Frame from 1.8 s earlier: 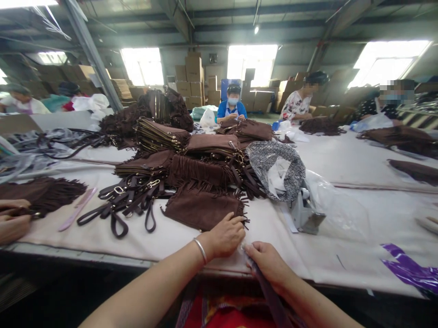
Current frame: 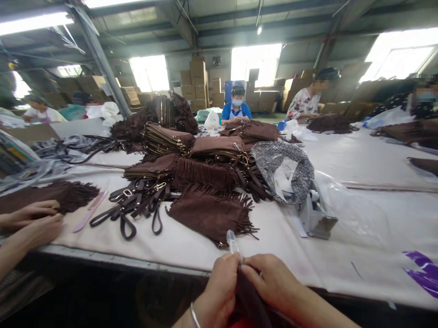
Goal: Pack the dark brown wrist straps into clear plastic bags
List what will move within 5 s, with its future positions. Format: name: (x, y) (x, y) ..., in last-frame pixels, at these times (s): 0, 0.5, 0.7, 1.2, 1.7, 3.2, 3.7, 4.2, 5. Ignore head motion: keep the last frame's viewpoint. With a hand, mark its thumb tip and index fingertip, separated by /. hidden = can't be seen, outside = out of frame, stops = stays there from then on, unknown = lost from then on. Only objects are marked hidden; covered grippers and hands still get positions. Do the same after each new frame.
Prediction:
brown fringed suede pouch: (209, 217) (206, 217) (214, 212) (233, 202) (236, 207) (234, 216) stops
dark brown wrist strap in clear plastic sleeve: (246, 287) (221, 287) (222, 286) (236, 281) (236, 284) (248, 259) (248, 257) (248, 254) (248, 262)
left hand: (243, 253)/(243, 261) (228, 257)/(228, 264) (234, 253)/(234, 260) (252, 242)/(250, 252) (250, 253)/(248, 256) (250, 256)/(248, 272) unknown
right hand: (245, 263)/(247, 275) (223, 237)/(209, 235) (230, 231)/(220, 226) (262, 229)/(243, 218) (254, 253)/(248, 254) (280, 248)/(269, 238) (325, 207)/(324, 210) (330, 225)/(331, 231) (249, 263)/(255, 276)

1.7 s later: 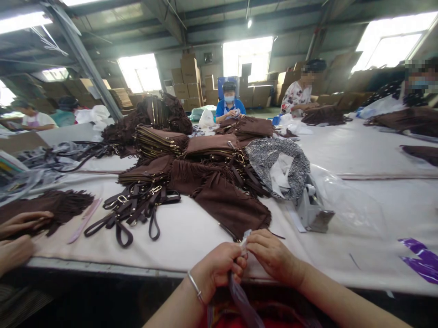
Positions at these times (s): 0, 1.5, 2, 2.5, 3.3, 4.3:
brown fringed suede pouch: (233, 208) (231, 217) stops
dark brown wrist strap in clear plastic sleeve: (235, 287) (247, 260) (247, 257) (247, 255) (247, 263) (248, 267)
left hand: (248, 254)/(246, 258) (249, 257)/(248, 273) unknown
right hand: (253, 253)/(246, 255) (277, 247)/(266, 237) (321, 201)/(321, 204) (327, 219)/(328, 226) (248, 264)/(254, 277) (254, 275)/(250, 275)

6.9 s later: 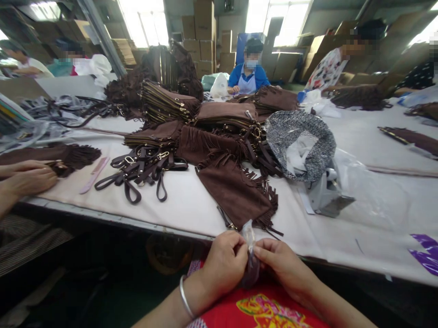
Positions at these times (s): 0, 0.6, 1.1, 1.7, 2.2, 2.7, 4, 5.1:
brown fringed suede pouch: (239, 194) (239, 194) (239, 194) (239, 194) (239, 194) (242, 191) (241, 193) (205, 179)
dark brown wrist strap in clear plastic sleeve: (251, 264) (256, 259) (255, 259) (261, 263) (264, 253) (260, 257) (295, 257) (284, 216)
left hand: (245, 245)/(245, 256) (248, 265)/(253, 262) (260, 256)/(260, 273) (268, 254)/(269, 263) (268, 256)/(269, 276) (257, 247)/(264, 261) (215, 186)/(216, 189) (201, 186)/(200, 187)
right hand: (252, 248)/(257, 259) (251, 247)/(254, 255) (256, 244)/(257, 256) (268, 236)/(263, 259) (254, 220)/(255, 226) (255, 215)/(257, 220) (282, 231)/(274, 230) (249, 208)/(249, 201)

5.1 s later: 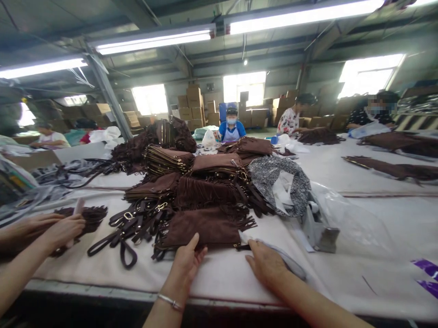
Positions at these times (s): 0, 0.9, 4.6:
dark brown wrist strap in clear plastic sleeve: (284, 258) (245, 233) (245, 233)
left hand: (201, 236)/(199, 237) (252, 245)/(252, 249) (249, 249)/(248, 247)
right hand: (250, 254)/(249, 245) (252, 269)/(251, 265) (318, 243)/(322, 247)

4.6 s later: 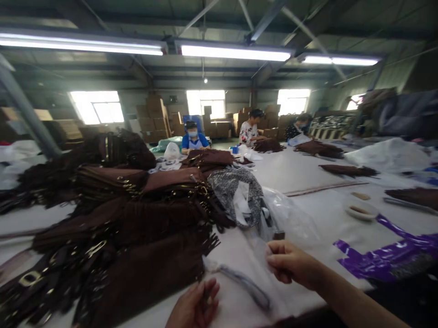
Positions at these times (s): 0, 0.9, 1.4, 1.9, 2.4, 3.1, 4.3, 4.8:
small translucent white wrapping sheet: (261, 251) (214, 290) (215, 297) (212, 303) outside outside outside (205, 304)
left hand: (207, 283)/(206, 280) (209, 287)/(209, 297) (205, 287)/(208, 291) (199, 287)/(202, 288) (198, 286)/(202, 290) (199, 288)/(205, 294) (195, 308)/(197, 315) (202, 291)/(208, 302)
right hand: (267, 259)/(271, 262) (215, 268)/(217, 277) (216, 279)/(225, 287) (212, 291)/(221, 296) (213, 305)/(221, 313) (202, 308)/(216, 325) (207, 298)/(215, 317) (206, 284)/(208, 295)

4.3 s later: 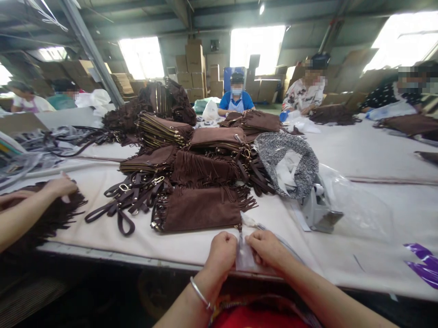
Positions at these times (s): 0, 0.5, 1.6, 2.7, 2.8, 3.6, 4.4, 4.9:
small translucent white wrapping sheet: (246, 256) (242, 240) (242, 247) (234, 233) (235, 231) hidden hidden hidden
left hand: (234, 239)/(236, 245) (243, 231)/(246, 240) (245, 234)/(247, 237) (237, 232)/(239, 235) (235, 230)/(239, 235) (238, 232)/(240, 239) stops
right hand: (246, 237)/(252, 251) (243, 227)/(245, 235) (248, 247)/(250, 261) (239, 226)/(237, 229) (238, 227)/(234, 227) (241, 232)/(241, 234) (326, 215)/(320, 207) (342, 204)/(337, 211)

